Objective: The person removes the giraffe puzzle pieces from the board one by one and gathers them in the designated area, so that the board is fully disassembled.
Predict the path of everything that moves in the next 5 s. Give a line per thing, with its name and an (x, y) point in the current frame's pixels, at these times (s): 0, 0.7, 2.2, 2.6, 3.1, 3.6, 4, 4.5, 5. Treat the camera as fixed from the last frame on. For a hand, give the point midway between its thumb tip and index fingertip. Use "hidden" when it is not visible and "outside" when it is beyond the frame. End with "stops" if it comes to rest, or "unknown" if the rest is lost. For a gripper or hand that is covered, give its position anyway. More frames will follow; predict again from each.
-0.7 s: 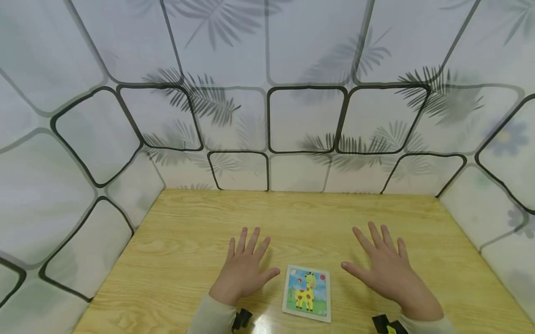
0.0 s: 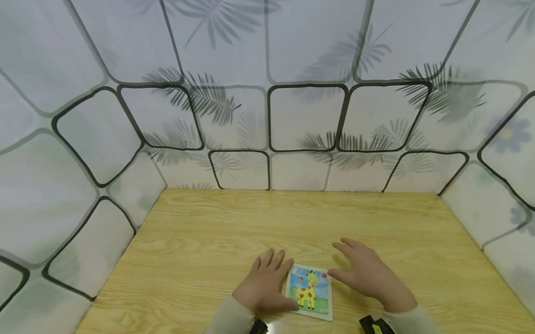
right hand: (329, 256) (292, 274) (292, 277) (292, 277) (293, 276) (292, 274) (292, 273) (292, 270) (301, 258)

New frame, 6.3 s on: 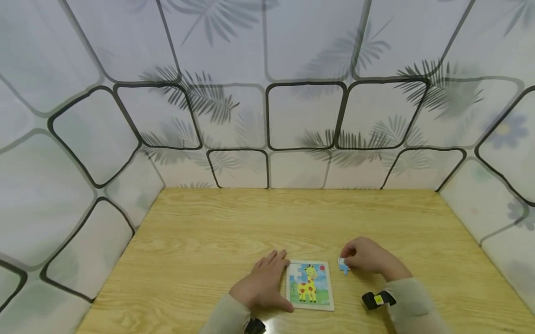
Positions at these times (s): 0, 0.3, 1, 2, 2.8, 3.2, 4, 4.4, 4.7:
right hand: (342, 261) (343, 262) (310, 263) (304, 273) (306, 268) (309, 265) (311, 262) (309, 266) (307, 267)

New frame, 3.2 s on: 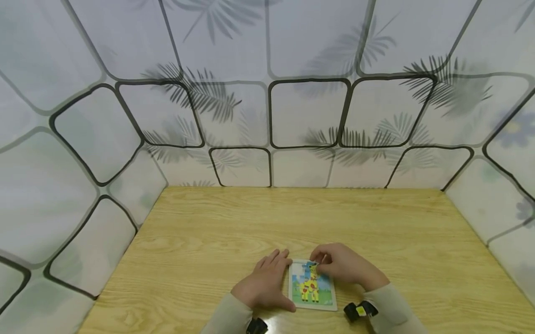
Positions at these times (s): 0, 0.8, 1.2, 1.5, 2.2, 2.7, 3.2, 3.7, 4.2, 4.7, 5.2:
giraffe head puzzle piece: (311, 265) (312, 264) (311, 266) (312, 267) (328, 252) (366, 255) (364, 263) (363, 263) (365, 262) stops
right hand: (312, 265) (314, 261) (311, 266) (310, 267) (328, 251) (367, 252) (365, 261) (367, 259) (321, 262) (322, 269) (321, 270)

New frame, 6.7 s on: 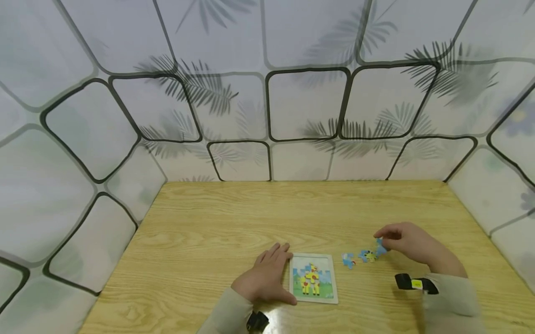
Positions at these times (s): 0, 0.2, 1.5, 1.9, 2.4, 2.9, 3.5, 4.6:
blue puzzle piece with red sun: (380, 247) (385, 254) hidden (388, 255) stops
right hand: (375, 240) (382, 245) (344, 249) (302, 263) (299, 272) stops

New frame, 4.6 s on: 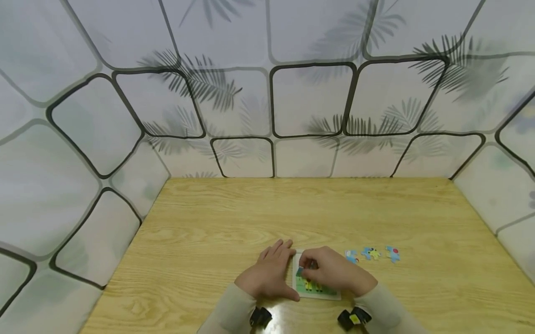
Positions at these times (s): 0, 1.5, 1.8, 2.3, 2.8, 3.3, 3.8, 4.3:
blue-green puzzle piece with giraffe tail: (302, 273) (348, 276) (349, 276) (348, 276) hidden hidden hidden (350, 277)
yellow giraffe body puzzle piece: (316, 273) (316, 273) (316, 273) (316, 273) (316, 273) (313, 272) (320, 272) (356, 267)
right hand: (300, 272) (348, 273) (350, 272) (351, 272) (313, 263) (309, 272) (315, 262) (354, 261)

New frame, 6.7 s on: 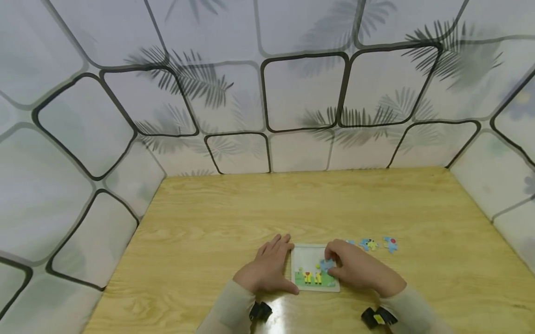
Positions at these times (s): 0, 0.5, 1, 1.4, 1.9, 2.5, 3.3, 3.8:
blue-green puzzle piece with yellow tab: (326, 265) (329, 261) (367, 253) (387, 267) (395, 267) stops
right hand: (326, 267) (329, 261) (366, 250) (385, 264) (395, 263) (333, 264) (300, 275) (302, 273)

